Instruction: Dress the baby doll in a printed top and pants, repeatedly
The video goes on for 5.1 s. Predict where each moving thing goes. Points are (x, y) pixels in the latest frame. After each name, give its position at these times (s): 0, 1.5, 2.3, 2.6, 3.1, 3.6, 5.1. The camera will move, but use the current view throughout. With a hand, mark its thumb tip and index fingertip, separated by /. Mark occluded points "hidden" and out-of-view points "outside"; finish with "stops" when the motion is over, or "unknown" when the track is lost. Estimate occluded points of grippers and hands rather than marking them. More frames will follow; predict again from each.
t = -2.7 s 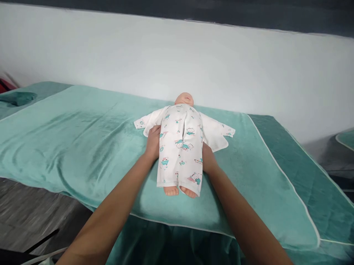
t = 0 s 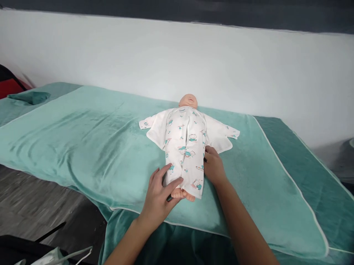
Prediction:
left hand: (181, 192)/(184, 178) (195, 186)/(196, 173) (155, 132)/(150, 132) (152, 131)/(150, 133) (151, 130)/(149, 136) (188, 125)/(186, 131) (189, 98)/(189, 101)
right hand: (201, 156)/(195, 157) (198, 156)/(199, 161) (223, 138)/(226, 141) (208, 127)/(212, 130) (201, 149)/(200, 147) (197, 100)/(198, 106) (195, 99)/(194, 103)

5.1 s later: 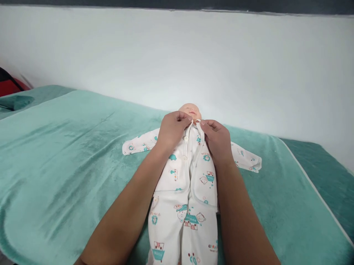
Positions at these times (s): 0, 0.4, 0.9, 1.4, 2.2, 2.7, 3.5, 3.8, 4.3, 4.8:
left hand: (191, 118)/(191, 122) (192, 123)/(192, 124) (193, 123)/(193, 123) (189, 128)/(191, 122) (182, 134)/(191, 128) (182, 132)/(190, 128) (189, 138)/(186, 141) (190, 138)/(188, 141) (191, 143)/(185, 142) (187, 146)/(182, 139)
right hand: (200, 121)/(199, 125) (197, 124)/(196, 127) (192, 129)/(192, 130) (192, 131)/(190, 133) (189, 145)/(188, 134) (187, 145)/(187, 132) (195, 140)/(197, 144) (192, 141)/(193, 143) (185, 148)/(188, 144) (184, 153)/(186, 144)

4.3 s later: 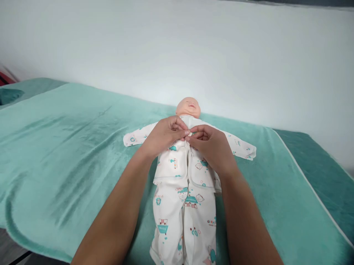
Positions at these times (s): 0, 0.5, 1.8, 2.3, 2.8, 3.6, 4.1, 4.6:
white printed baby top: (188, 152) (187, 152) (184, 151) (186, 152) (185, 152) (186, 150) (187, 145) (188, 146)
left hand: (193, 132)/(187, 131) (188, 135)/(183, 129) (188, 147)/(186, 144) (190, 153)/(185, 145) (189, 152)/(185, 145) (155, 125)/(157, 122) (127, 144)/(124, 133) (118, 139)/(124, 130)
right hand: (187, 137)/(189, 133) (186, 142)/(188, 133) (187, 137)/(195, 149) (189, 136)/(195, 146) (188, 136)/(192, 147) (202, 132)/(201, 124) (241, 149)/(247, 143) (249, 151)/(250, 146)

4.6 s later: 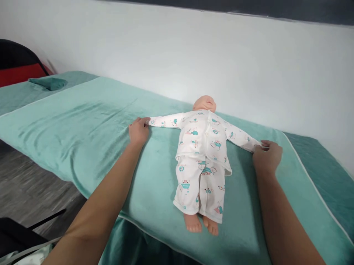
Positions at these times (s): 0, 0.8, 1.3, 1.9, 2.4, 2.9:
left hand: (145, 125)/(149, 119) (177, 207)/(180, 204) (169, 212)/(172, 207) (169, 216)/(169, 214) (167, 214)/(167, 209) (187, 131)/(185, 128)
right hand: (257, 146)/(259, 142) (202, 229)/(199, 213) (203, 216)/(204, 222) (212, 229)/(220, 233) (231, 222)/(231, 214) (225, 137)/(218, 136)

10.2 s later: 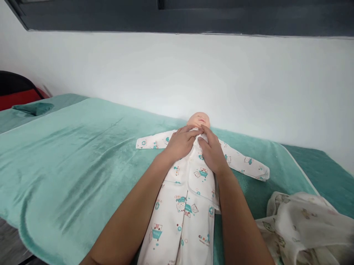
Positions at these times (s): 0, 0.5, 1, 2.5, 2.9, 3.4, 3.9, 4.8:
left hand: (193, 135)/(204, 132) (192, 135)/(199, 133) (194, 143)/(195, 144) (194, 147)/(203, 147) (193, 146)/(199, 144) (193, 164)/(192, 161) (195, 163)/(190, 160) (192, 159)/(196, 159)
right hand: (200, 137)/(199, 125) (207, 137)/(204, 130) (205, 147)/(198, 146) (201, 152)/(196, 144) (202, 152)/(201, 149) (210, 149)/(210, 147) (199, 151)/(195, 164) (198, 151)/(194, 156)

